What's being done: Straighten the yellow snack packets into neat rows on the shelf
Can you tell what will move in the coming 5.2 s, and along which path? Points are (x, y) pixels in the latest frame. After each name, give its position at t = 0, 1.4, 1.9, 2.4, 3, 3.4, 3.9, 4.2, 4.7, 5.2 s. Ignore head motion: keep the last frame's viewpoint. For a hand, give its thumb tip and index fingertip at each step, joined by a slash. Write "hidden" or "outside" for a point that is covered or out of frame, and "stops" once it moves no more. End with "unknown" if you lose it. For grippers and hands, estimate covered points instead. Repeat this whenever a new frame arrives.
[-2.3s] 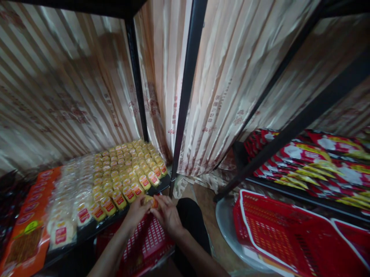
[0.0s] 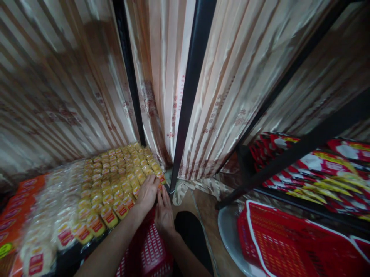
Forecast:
yellow snack packet with red label: hidden hidden hidden (118, 256) (127, 259) (141, 238) (138, 213) (135, 205) (130, 203) (129, 196)

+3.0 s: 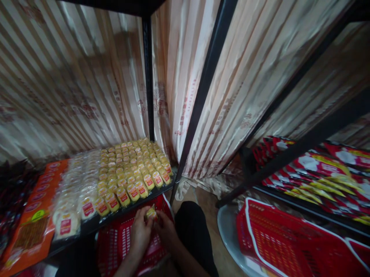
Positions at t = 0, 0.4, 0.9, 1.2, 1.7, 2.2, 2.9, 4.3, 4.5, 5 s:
yellow snack packet with red label: (150, 214) (158, 199) (157, 185) (155, 182) (152, 183) (152, 177) stops
left hand: (151, 215)/(151, 208) (155, 200)/(156, 191) (154, 188)/(155, 179) (152, 186)/(153, 178) (152, 199)/(157, 190) (148, 197)/(155, 188) (150, 196)/(156, 189) (149, 191)/(153, 183) (149, 190)/(153, 182) (150, 194)/(154, 185)
right hand: (155, 222)/(152, 212) (160, 206)/(159, 196) (160, 197)/(160, 185) (158, 195)/(159, 183) (158, 196)/(158, 182) (162, 181)/(170, 170) (161, 176)/(169, 167) (157, 172)/(168, 164) (156, 172)/(167, 163) (163, 181)/(172, 171)

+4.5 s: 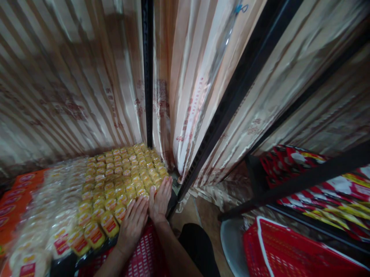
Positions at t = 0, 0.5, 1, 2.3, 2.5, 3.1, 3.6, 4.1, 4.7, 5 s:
left hand: (144, 215)/(149, 204) (145, 221)/(151, 208) (144, 232)/(151, 218) (145, 214)/(148, 199) (151, 210)/(152, 195) (149, 208)/(152, 194) (138, 225)/(138, 208) (93, 269)/(83, 257) (89, 252)/(87, 235) (87, 254)/(87, 236)
right hand: (153, 188)/(167, 178) (163, 202)/(173, 189) (156, 224)/(158, 208) (158, 190)/(170, 180) unknown

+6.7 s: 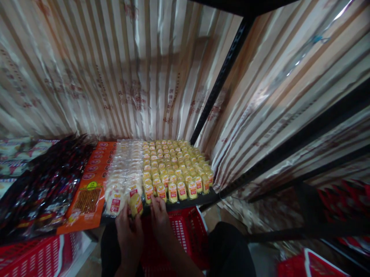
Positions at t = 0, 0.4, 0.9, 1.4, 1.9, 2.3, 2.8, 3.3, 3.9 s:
yellow snack packet with red label: (136, 205) (152, 202) (154, 198) (153, 199) (155, 194) stops
left hand: (139, 215)/(130, 203) (148, 210)/(145, 198) (152, 206)/(146, 195) (149, 205)/(143, 193) (153, 203)/(150, 195) (154, 202)/(151, 194) (155, 198)/(150, 189) (154, 197)/(153, 190) (143, 203)/(136, 196)
right hand: (154, 208)/(151, 194) (162, 211)/(157, 199) (163, 206)/(162, 194) (161, 200)/(165, 185) (165, 199)/(167, 186) (165, 200)/(166, 190) (164, 198)/(169, 184) (165, 201)/(165, 190) (162, 199)/(160, 189)

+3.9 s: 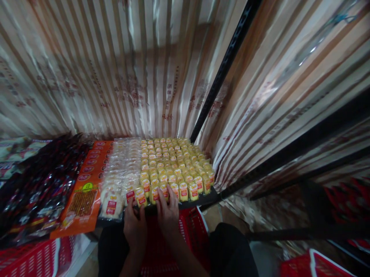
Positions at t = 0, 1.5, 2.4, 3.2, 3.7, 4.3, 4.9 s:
left hand: (140, 205)/(133, 197) (165, 199)/(160, 184) (162, 197)/(162, 184) (164, 199)/(166, 185) (178, 202)/(185, 190) (161, 205)/(161, 192) (157, 202)/(151, 191)
right hand: (160, 200)/(158, 189) (172, 194)/(185, 183) (172, 190)/(185, 180) (175, 190)/(191, 179) (191, 185)/(207, 179) stops

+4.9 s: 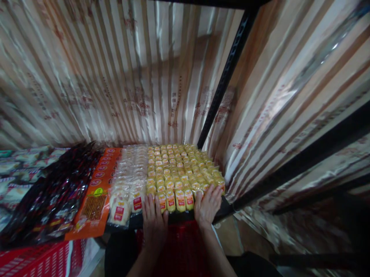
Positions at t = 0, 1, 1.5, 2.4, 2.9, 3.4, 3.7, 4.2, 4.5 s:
yellow snack packet with red label: (151, 195) (151, 195) (151, 195) (151, 195) (151, 195) (151, 195) (151, 195) (145, 208) (148, 206)
clear packet of white rice crackers: (120, 211) (118, 207) stops
left hand: (163, 210)/(157, 198) (115, 221)/(107, 208) (116, 213)/(107, 203) (121, 207)/(114, 197) (119, 209)/(115, 199) (117, 203)/(110, 190) (124, 198)/(117, 185) (143, 226)/(137, 209) (147, 216)/(141, 202)
right hand: (200, 193)/(214, 185) (117, 234)/(117, 217) (119, 227)/(117, 214) (133, 214)/(133, 197) (130, 215)/(127, 200) (125, 204)/(130, 189) (130, 201)/(135, 186) (163, 217)/(168, 202) (165, 214)/(168, 200)

